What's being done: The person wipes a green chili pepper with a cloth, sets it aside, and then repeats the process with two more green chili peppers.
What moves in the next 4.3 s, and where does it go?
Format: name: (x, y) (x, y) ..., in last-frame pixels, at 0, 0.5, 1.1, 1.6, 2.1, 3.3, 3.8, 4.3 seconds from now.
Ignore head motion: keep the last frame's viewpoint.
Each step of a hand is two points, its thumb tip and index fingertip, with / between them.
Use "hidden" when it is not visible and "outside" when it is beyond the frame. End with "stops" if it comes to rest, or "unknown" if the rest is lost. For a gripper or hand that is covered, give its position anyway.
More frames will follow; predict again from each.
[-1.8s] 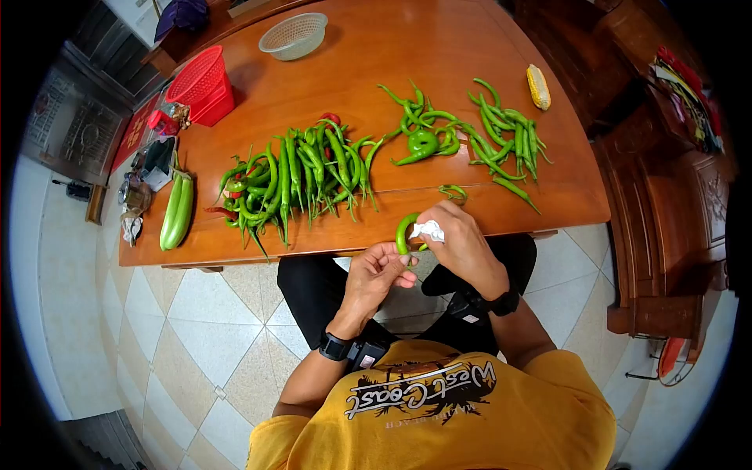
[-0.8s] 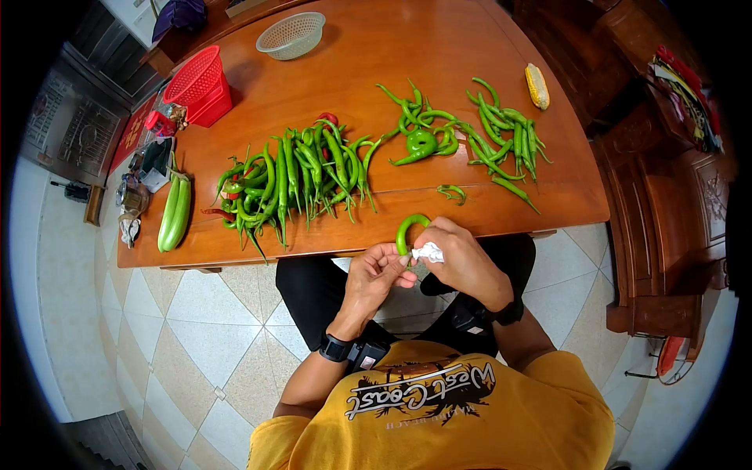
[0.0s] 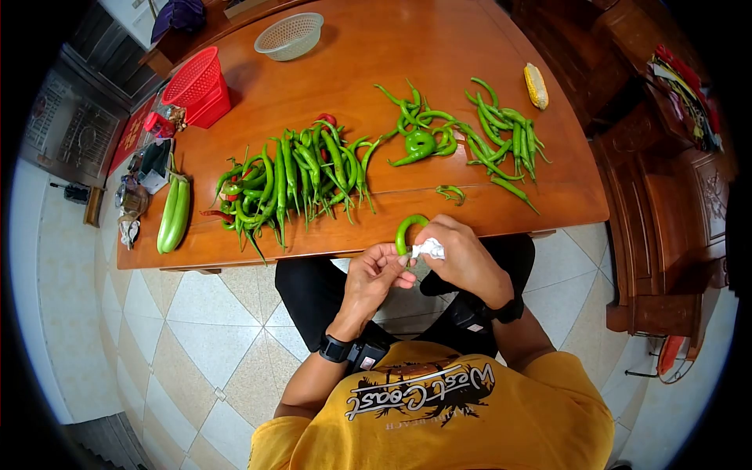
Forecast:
curved green chili pepper: (408, 222) (406, 221) (408, 219) (404, 248) (411, 251) hidden hidden hidden
crumpled white cloth: (430, 248) (432, 242) (444, 226) (421, 234) (439, 229) hidden hidden hidden
right hand: (426, 252)/(423, 241) (426, 244)/(426, 231) (433, 234)/(436, 220) (415, 239)/(414, 224) (431, 234)/(432, 220) unknown

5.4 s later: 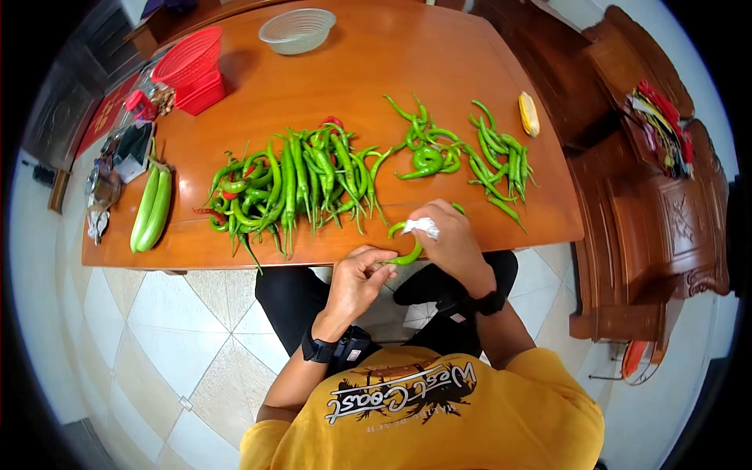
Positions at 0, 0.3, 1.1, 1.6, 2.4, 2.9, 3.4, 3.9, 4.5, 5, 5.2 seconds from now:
curved green chili pepper: (416, 251) (411, 256) (424, 237) (422, 238) (420, 212) (409, 246) (421, 212) (423, 215) (423, 215) (426, 222) (424, 227)
crumpled white cloth: (423, 227) (408, 222) (433, 213) (437, 225) (424, 244) (409, 221) (431, 236) (427, 248) (430, 240) (450, 232) (462, 229)
left hand: (389, 268)/(394, 256) (395, 264)/(398, 255) (403, 253)/(403, 243) (404, 253)/(401, 245) (404, 253)/(400, 244) (405, 254)/(402, 246) (405, 254)/(402, 246) (405, 253)/(401, 245) (405, 254)/(401, 246) (408, 253)/(402, 244) (406, 245)/(402, 237)
right hand: (417, 231)/(416, 218) (405, 227)/(406, 215) (426, 217)/(427, 205) (428, 231)/(428, 218) (416, 248)/(416, 235) (408, 222)/(406, 211) (423, 240)/(424, 226) (422, 252)/(421, 238) (422, 245)/(423, 232) (440, 234)/(444, 222) (449, 232)/(454, 219)

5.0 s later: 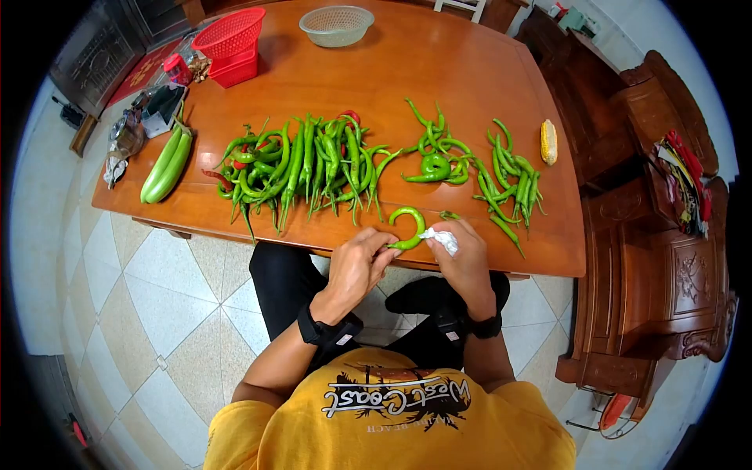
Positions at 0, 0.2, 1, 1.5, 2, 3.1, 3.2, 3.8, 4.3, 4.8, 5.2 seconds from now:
curved green chili pepper: (421, 226) (417, 229) (413, 228) (400, 229) (412, 230) (392, 238) (399, 230) (400, 232) (413, 228) stops
crumpled white cloth: (443, 240) (454, 239) (434, 231) (425, 229) (413, 260) (410, 236) (423, 232) (421, 229) (439, 237) (437, 234) (414, 258)
left hand: (397, 253)/(394, 243) (395, 243)/(394, 235) (391, 239)/(382, 254) stops
right hand: (432, 240)/(438, 229) (440, 239)/(447, 226) (426, 232)/(429, 221) (420, 232)/(420, 220) (408, 262)/(409, 249) (407, 238)/(406, 226) (420, 234)/(419, 224) (417, 234)/(417, 224) (431, 239)/(433, 229) (429, 236)/(431, 225) (409, 259)/(410, 248)

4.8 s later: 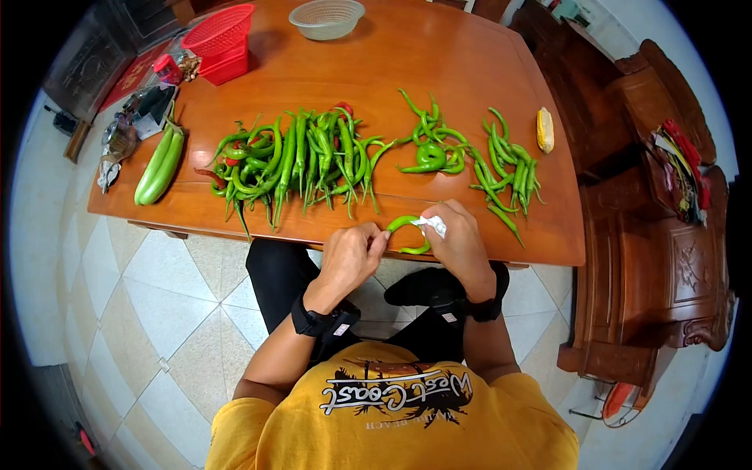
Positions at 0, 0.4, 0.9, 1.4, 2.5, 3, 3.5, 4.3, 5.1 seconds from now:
curved green chili pepper: (409, 220) (408, 222) (410, 221) hidden (410, 221) (421, 220) (423, 239) (417, 213) (429, 233)
crumpled white cloth: (434, 224) (411, 249) (434, 227) (430, 240) (420, 252) (445, 243) (436, 227) (419, 243) (443, 227)
right hand: (426, 227)/(428, 216) (406, 251)/(406, 240) (429, 231)/(428, 219) (423, 242)/(424, 232) (415, 254)/(415, 243) (435, 244)/(436, 232) (429, 229)/(431, 218) (413, 244)/(412, 234) (437, 229)/(437, 219)

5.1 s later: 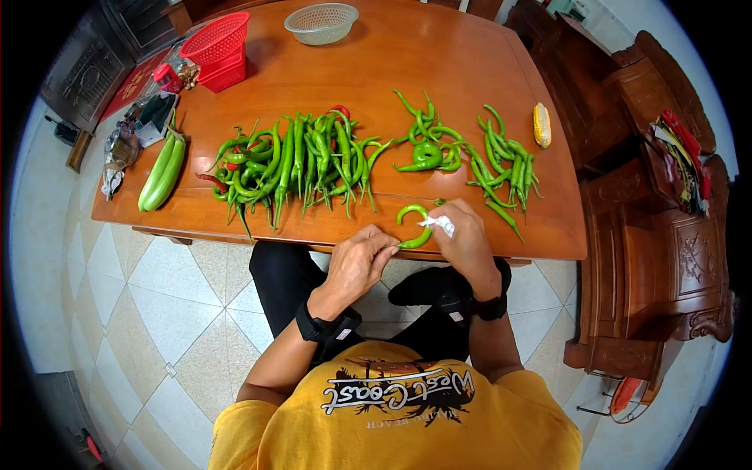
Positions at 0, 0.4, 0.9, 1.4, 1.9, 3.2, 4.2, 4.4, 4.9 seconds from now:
curved green chili pepper: (427, 230) (412, 243) (422, 212) (424, 213) (426, 229) hidden (426, 216) (424, 218) (411, 228)
crumpled white cloth: (441, 223) (417, 215) (432, 232) (430, 236) (436, 219) (434, 234) (421, 252) (443, 236) (441, 221)
right hand: (435, 226)/(434, 216) (413, 218)/(414, 206) (427, 233)/(425, 222) (425, 240)/(423, 229) (431, 221)/(430, 210) (427, 239)/(427, 229) (415, 253)/(414, 242) (434, 239)/(436, 228) (433, 222)/(434, 209)

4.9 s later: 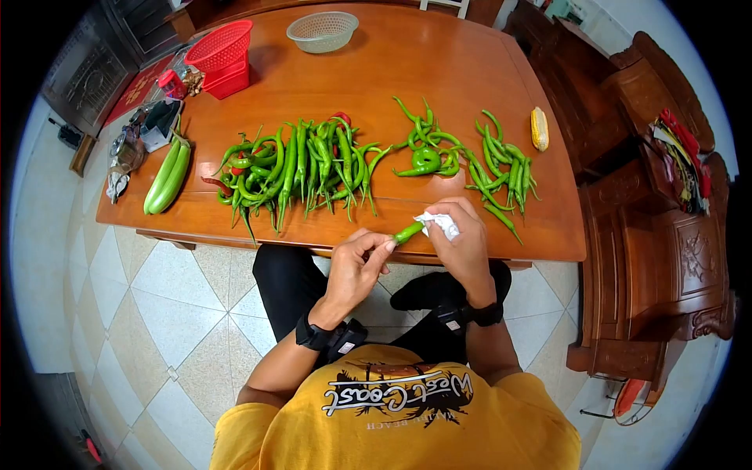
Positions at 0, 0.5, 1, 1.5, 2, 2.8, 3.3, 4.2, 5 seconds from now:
curved green chili pepper: (410, 230) (395, 214) (399, 217) (395, 226) (403, 222) (404, 221) (405, 222) (409, 225) (429, 246)
crumpled white cloth: (439, 223) (425, 226) (412, 248) (418, 228) (417, 244) (434, 230) (418, 253) (431, 241) (449, 235)
left hand: (392, 243)/(392, 245) (376, 243)/(376, 247) (387, 248)/(385, 254) (390, 250)/(388, 258) (391, 253)/(389, 259) (392, 252)/(388, 259) (394, 253)/(390, 260) (394, 254)/(392, 257) (396, 263)/(397, 258)
right hand: (432, 225)/(433, 211) (418, 226)/(419, 215) (407, 250)/(406, 237) (412, 232)/(412, 217) (414, 248)/(412, 238) (430, 233)/(430, 221) (412, 256)/(413, 244) (426, 244)/(426, 232) (438, 238)/(441, 228)

